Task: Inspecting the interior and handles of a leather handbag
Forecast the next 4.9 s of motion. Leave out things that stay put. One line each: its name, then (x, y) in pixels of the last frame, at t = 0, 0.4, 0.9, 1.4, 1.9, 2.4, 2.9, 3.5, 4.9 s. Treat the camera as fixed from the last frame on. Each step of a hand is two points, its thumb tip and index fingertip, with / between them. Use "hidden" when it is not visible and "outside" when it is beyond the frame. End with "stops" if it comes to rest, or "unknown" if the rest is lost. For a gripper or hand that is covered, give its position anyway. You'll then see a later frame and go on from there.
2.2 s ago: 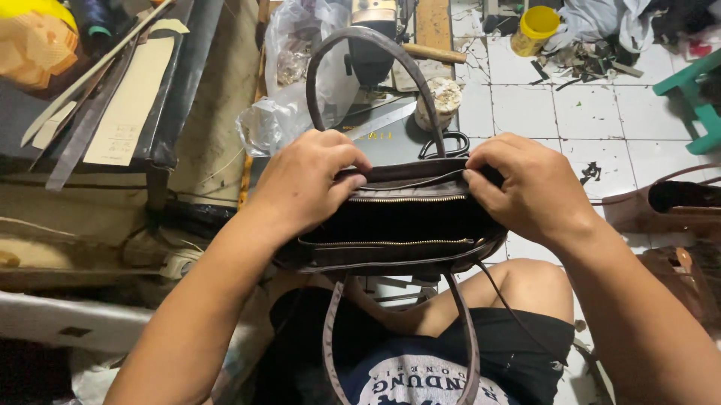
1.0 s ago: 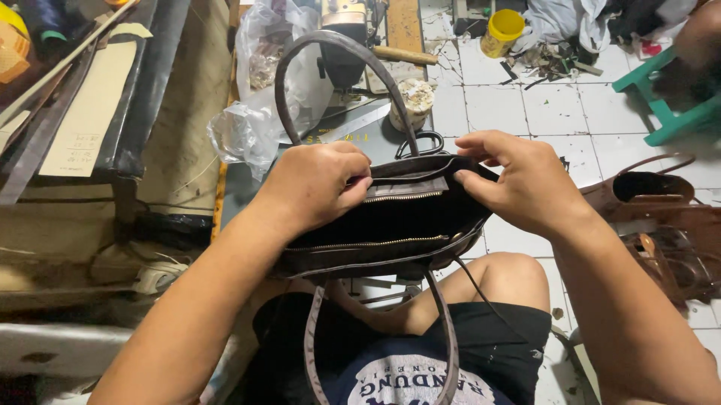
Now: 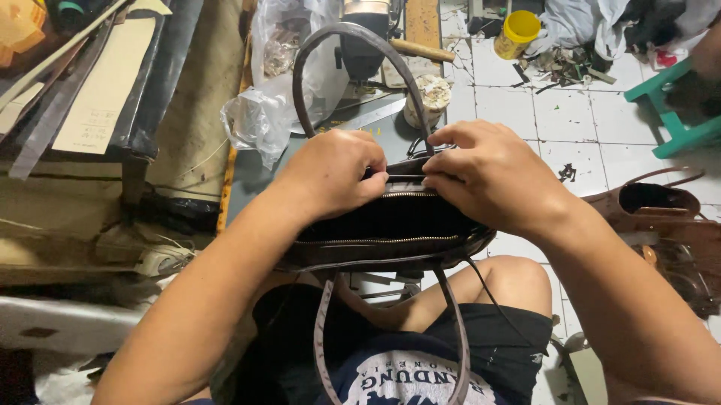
left hand: (388, 175)/(374, 177) (382, 163)/(378, 168) (381, 175)/(385, 171) (389, 177)/(382, 174) (393, 174)/(381, 173) (395, 173)/(381, 173) (398, 175)/(383, 174) (384, 177)/(386, 167) (395, 181)/(398, 166)
right hand: (432, 179)/(431, 171) (421, 176)/(426, 178) (417, 176)/(430, 177) (418, 177)/(431, 176) (419, 176)/(435, 179) (417, 175)/(436, 180) (417, 175)/(434, 180) (498, 148)/(494, 131) (484, 173)/(477, 155)

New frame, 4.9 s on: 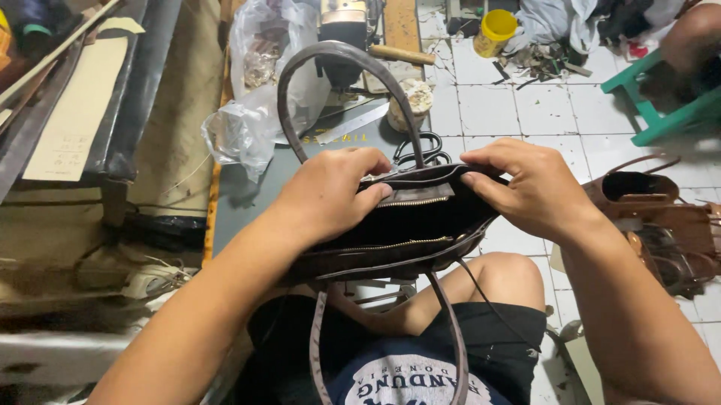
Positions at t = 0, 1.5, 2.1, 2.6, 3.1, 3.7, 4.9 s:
left hand: (382, 189)/(384, 174) (385, 197)/(389, 191) (388, 192)/(390, 187) (390, 191)/(389, 186) (388, 194)/(390, 189) (388, 194)/(390, 188) (299, 204)/(292, 208)
right hand: (469, 177)/(461, 159) (476, 183)/(467, 177) (474, 185)/(461, 174) (465, 183)/(462, 177) (464, 187)/(456, 177) (468, 189)/(464, 175) (390, 198)/(379, 183)

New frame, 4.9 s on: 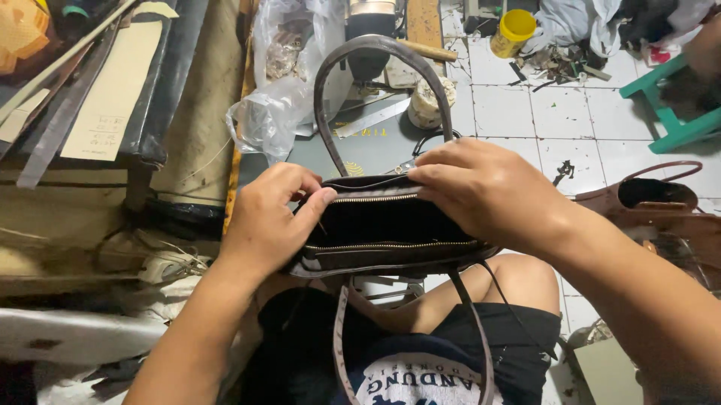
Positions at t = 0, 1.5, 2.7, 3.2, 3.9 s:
dark brown leather handbag: (394, 225) (429, 229) (422, 232) (408, 237) (409, 237)
left hand: (328, 193)/(319, 196) (348, 215)/(352, 189) (346, 193)/(353, 190) (350, 190)/(354, 197) (355, 186)/(348, 202)
right hand: (421, 190)/(410, 174) (437, 188)/(435, 181) (380, 204)/(387, 201) (376, 198)/(371, 199) (375, 196)/(371, 199)

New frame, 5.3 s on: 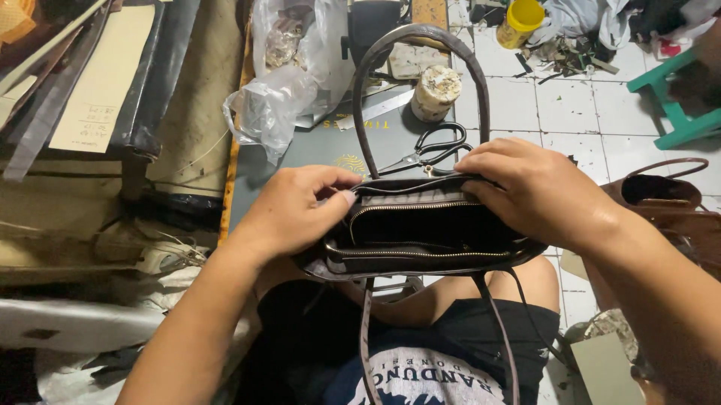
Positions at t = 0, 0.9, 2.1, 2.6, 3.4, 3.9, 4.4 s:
left hand: (343, 193)/(359, 185) (338, 197)/(350, 187) (343, 212)/(342, 197) (339, 201)/(354, 186) (357, 204)/(360, 192) (356, 202)/(362, 195) (355, 202)/(359, 201)
right hand: (469, 185)/(457, 167) (375, 202)/(374, 201) (379, 198)/(385, 190) (454, 170)/(443, 162) (444, 186)/(446, 182) (449, 182)/(452, 184) (447, 180)/(455, 184)

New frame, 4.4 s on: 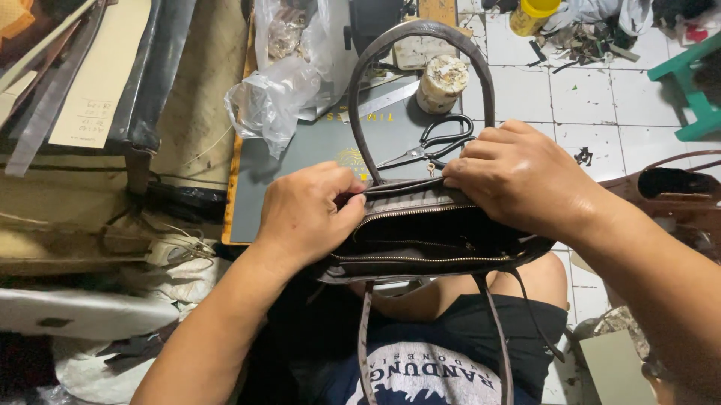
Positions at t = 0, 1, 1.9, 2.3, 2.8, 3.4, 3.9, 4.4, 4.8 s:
dark brown leather handbag: (430, 228) (433, 229) (429, 229) (428, 229) (428, 229) (432, 229) (432, 227) (407, 224) (394, 219)
left hand: (354, 198)/(358, 197) (354, 201)/(357, 199) (355, 201)/(358, 196) (353, 200)/(358, 196) (360, 203)/(358, 196) (348, 216)/(352, 189) (342, 205)/(343, 194) (313, 189)/(314, 184) (307, 190)/(311, 169)
right hand: (448, 175)/(456, 179) (431, 185)/(438, 187) (404, 194)/(403, 182) (405, 194)/(402, 185) (385, 190)/(388, 187) (377, 192)/(383, 191) (371, 188)/(381, 187) (423, 168)/(408, 162) (523, 165)/(516, 131)

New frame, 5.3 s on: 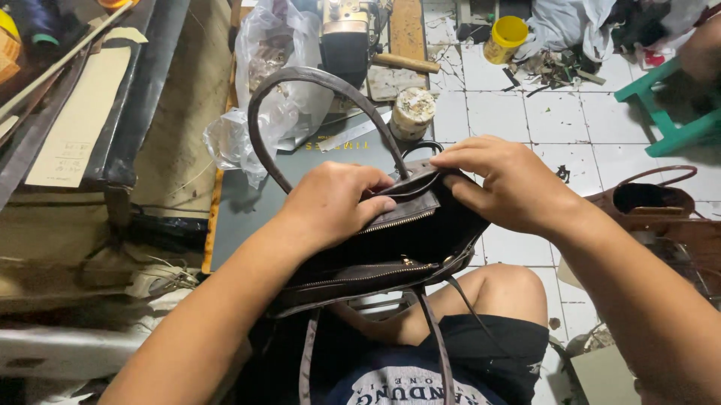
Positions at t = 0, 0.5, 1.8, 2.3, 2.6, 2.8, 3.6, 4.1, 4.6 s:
left hand: (385, 202)/(389, 186) (384, 203)/(384, 194) (425, 204)/(415, 196) (425, 208)/(420, 207) (423, 210)/(417, 211) (427, 218)/(424, 215) (430, 203)/(419, 204) (429, 199)/(414, 202) (416, 203)/(413, 207)
right hand: (446, 182)/(431, 166) (440, 184)/(433, 176) (458, 176)/(444, 180) (439, 187)/(446, 191) (436, 190)/(451, 192) (436, 187)/(445, 191) (456, 193)/(443, 188) stops

